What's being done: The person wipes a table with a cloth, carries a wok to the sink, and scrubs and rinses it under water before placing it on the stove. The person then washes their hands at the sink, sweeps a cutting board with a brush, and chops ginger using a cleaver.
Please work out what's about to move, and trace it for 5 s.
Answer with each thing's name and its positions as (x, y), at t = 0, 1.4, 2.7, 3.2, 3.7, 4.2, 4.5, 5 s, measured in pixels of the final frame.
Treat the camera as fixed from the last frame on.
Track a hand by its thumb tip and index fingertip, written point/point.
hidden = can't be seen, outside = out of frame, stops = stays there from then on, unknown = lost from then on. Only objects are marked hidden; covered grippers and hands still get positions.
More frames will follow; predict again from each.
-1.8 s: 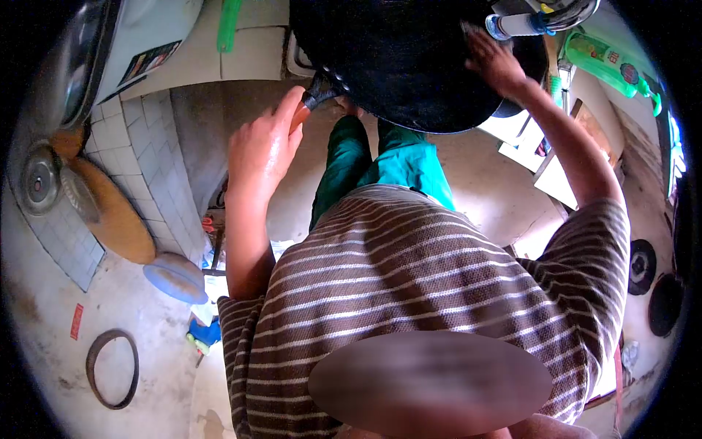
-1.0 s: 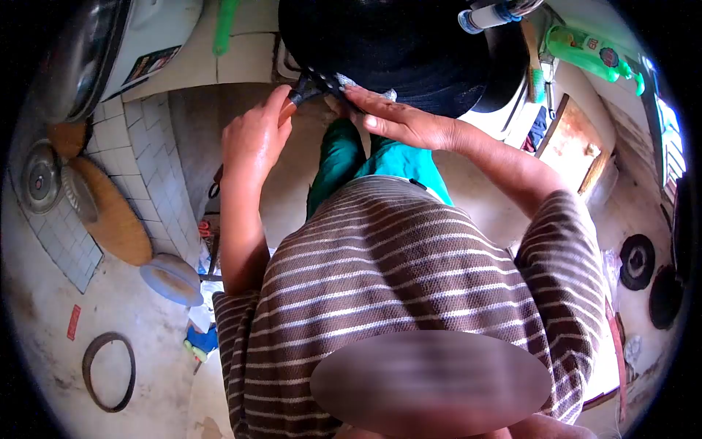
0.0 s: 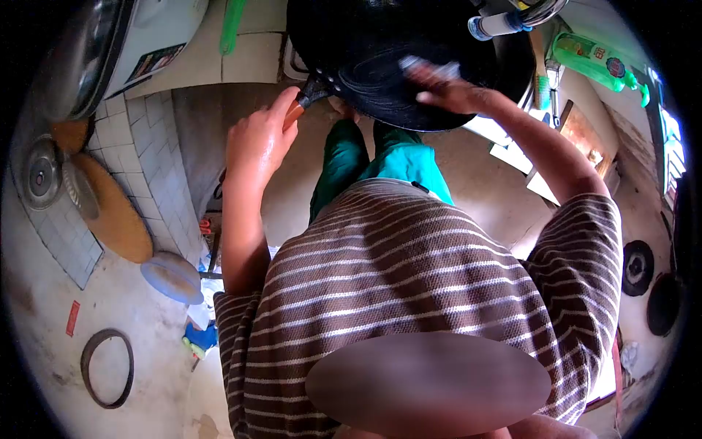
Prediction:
small grey scrubbing cloth: (428, 69) (418, 95) (393, 62) (447, 4) (342, 1) (462, 77) (348, 77) (416, 18)
left hand: (292, 124)/(293, 92) (293, 123)/(295, 90) (292, 120)/(296, 84) (292, 119)/(297, 82) (294, 119)/(299, 82) (296, 117)/(298, 85) (294, 115)/(293, 89) (299, 110)/(292, 100)
right hand: (418, 90)/(413, 64) outside (409, 92)/(400, 62) (431, 30)/(440, 4) (349, 33)/outside (471, 105)/(459, 86) (381, 117)/(356, 83) (410, 48)/(410, 22)

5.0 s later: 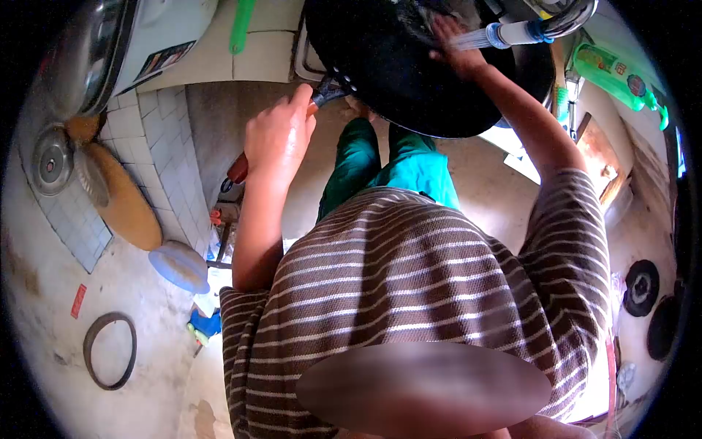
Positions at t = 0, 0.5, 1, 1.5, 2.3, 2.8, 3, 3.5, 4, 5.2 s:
black wok with wooden handle: (410, 55) (415, 52) (414, 48) (414, 49) (419, 56) (416, 51) (415, 50) (415, 43) (414, 41) (430, 42)
small grey scrubbing cloth: (434, 20) (432, 22) outside hidden hidden (348, 54) (391, 1) (476, 56) (347, 26) hidden
left hand: (309, 114)/(301, 104) (309, 115)/(304, 98) (309, 115)/(306, 93) (309, 115)/(307, 93) (311, 110)/(306, 98) (308, 109)/(304, 98) (310, 109)/(306, 97) (308, 110)/(306, 92) (308, 110)/(307, 88) (311, 109)/(310, 87)
right hand: (428, 50)/(428, 23) (413, 54)/(417, 26) (387, 2)/outside outside (467, 61)/(462, 35) (364, 86)/(352, 52) (388, 33)/(391, 3) (463, 76)/(465, 47) (347, 58)/(343, 27) (521, 44)/(522, 29)

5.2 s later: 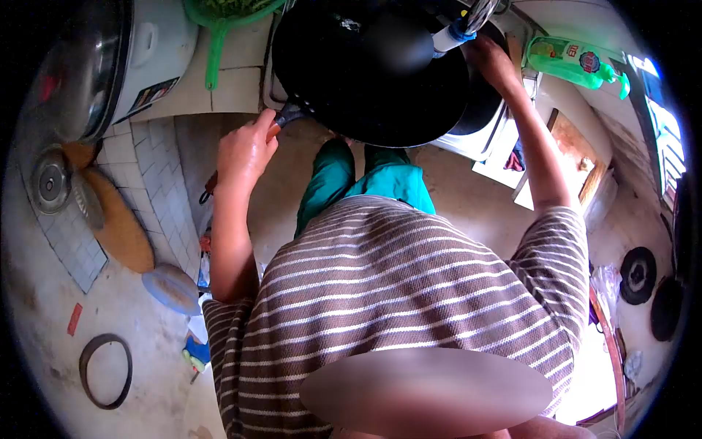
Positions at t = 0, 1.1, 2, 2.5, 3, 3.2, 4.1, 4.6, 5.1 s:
black wok with wooden handle: (371, 64) (426, 109) (395, 107) (401, 109) (412, 120) (434, 130) (462, 106) (437, 87) (458, 100)
left hand: (272, 135)/(270, 116) (291, 154)/(294, 127) (258, 146)/(255, 129) (271, 148)/(267, 136) (272, 146)/(265, 131) (298, 153)/(292, 137) (360, 150)/(351, 124) (338, 139)/(325, 125) (356, 147)/(346, 131)
right hand: (471, 51)/(471, 36) (551, 58)/(547, 36) (513, 83)/(520, 68) (519, 86)/(525, 71) (536, 91)/(535, 76) (562, 93)/(559, 77) (598, 73)/(595, 50) (571, 53)/(568, 42) (573, 53)/(571, 39)

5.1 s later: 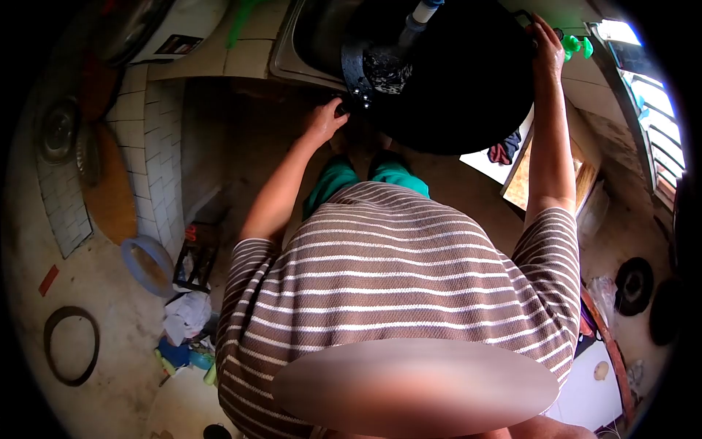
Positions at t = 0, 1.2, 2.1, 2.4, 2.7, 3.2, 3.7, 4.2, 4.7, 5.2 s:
black wok with wooden handle: (441, 68) (389, 73) (386, 74) (393, 78) (380, 68) (361, 61) (355, 54) (353, 61) (389, 76) (437, 82)
left hand: (349, 116)/(341, 102) (273, 113)/(266, 99) (278, 117)/(271, 106) (284, 119)/(276, 108) (269, 110)/(260, 99) (301, 165)/(296, 144) (348, 167)/(337, 158) (304, 159)/(283, 137) (252, 110)/(242, 96) (310, 79)/(308, 63)
right hand: (537, 24)/(535, 15) (489, 45)/(488, 35) (493, 43)/(491, 33) (504, 49)/(504, 39) (476, 33)/(479, 24) (442, 12)/(439, 5) outside (413, 2)/outside (467, 35)/(461, 26) (556, 73)/(552, 62)

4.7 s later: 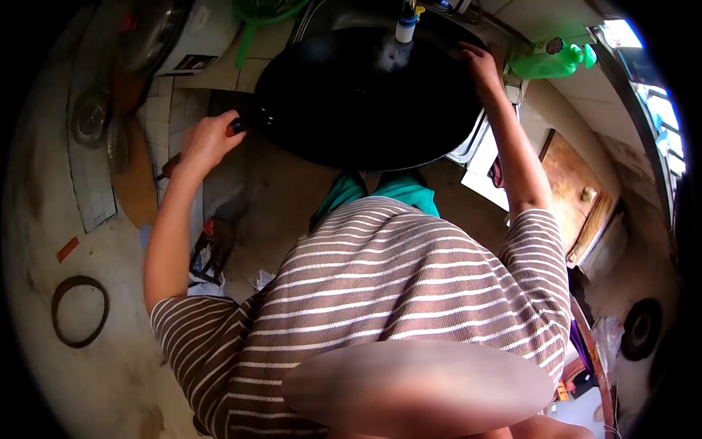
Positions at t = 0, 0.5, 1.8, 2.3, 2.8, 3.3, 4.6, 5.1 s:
black wok with wooden handle: (369, 99) (415, 104) (463, 111) (475, 111) (456, 113) (412, 91) (377, 99) (376, 90)
left hand: (239, 133)/(232, 120) (300, 101)/(301, 86) (387, 53)/(400, 43) (386, 57)/(397, 45) (353, 67)/(365, 53) (295, 87)/(299, 70) (279, 138)/(274, 121) (276, 119)/(272, 104)
right hand: (462, 52)/(457, 42) (550, 87)/(547, 76) (559, 170)/(577, 155) (621, 182)/(625, 170) (588, 150)/(589, 144) (528, 83)/(529, 73) (487, 70)/(491, 58) (484, 72)/(489, 62)

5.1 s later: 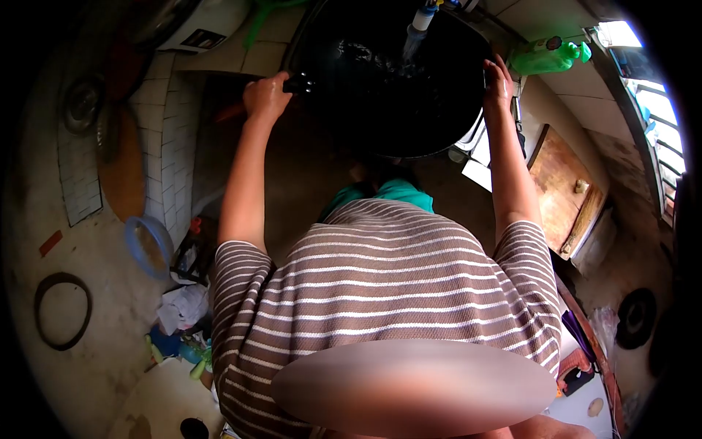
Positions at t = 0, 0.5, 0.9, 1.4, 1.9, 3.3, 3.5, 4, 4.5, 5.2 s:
black wok with wooden handle: (391, 72) (387, 83) (382, 70) (380, 72) (368, 78) (377, 74) (378, 80) (379, 73) (386, 80) (378, 78)
left hand: (287, 95)/(284, 79) (281, 109)/(279, 94) (274, 92)/(272, 77) (275, 97)/(272, 82) (260, 53)/(258, 38) (278, 108)/(274, 89) (281, 119)/(277, 100) (280, 99)/(276, 80) (286, 107)/(283, 90) (280, 105)/(277, 88)
right hand: (490, 63)/(493, 56) (489, 69)/(493, 59) (483, 55)/(487, 47) (483, 59)/(489, 50) (453, 73)/(451, 67) (478, 51)/(486, 41) (480, 54)/(488, 43) (482, 53)/(492, 44) (492, 62)/(502, 52) (484, 56)/(491, 46)

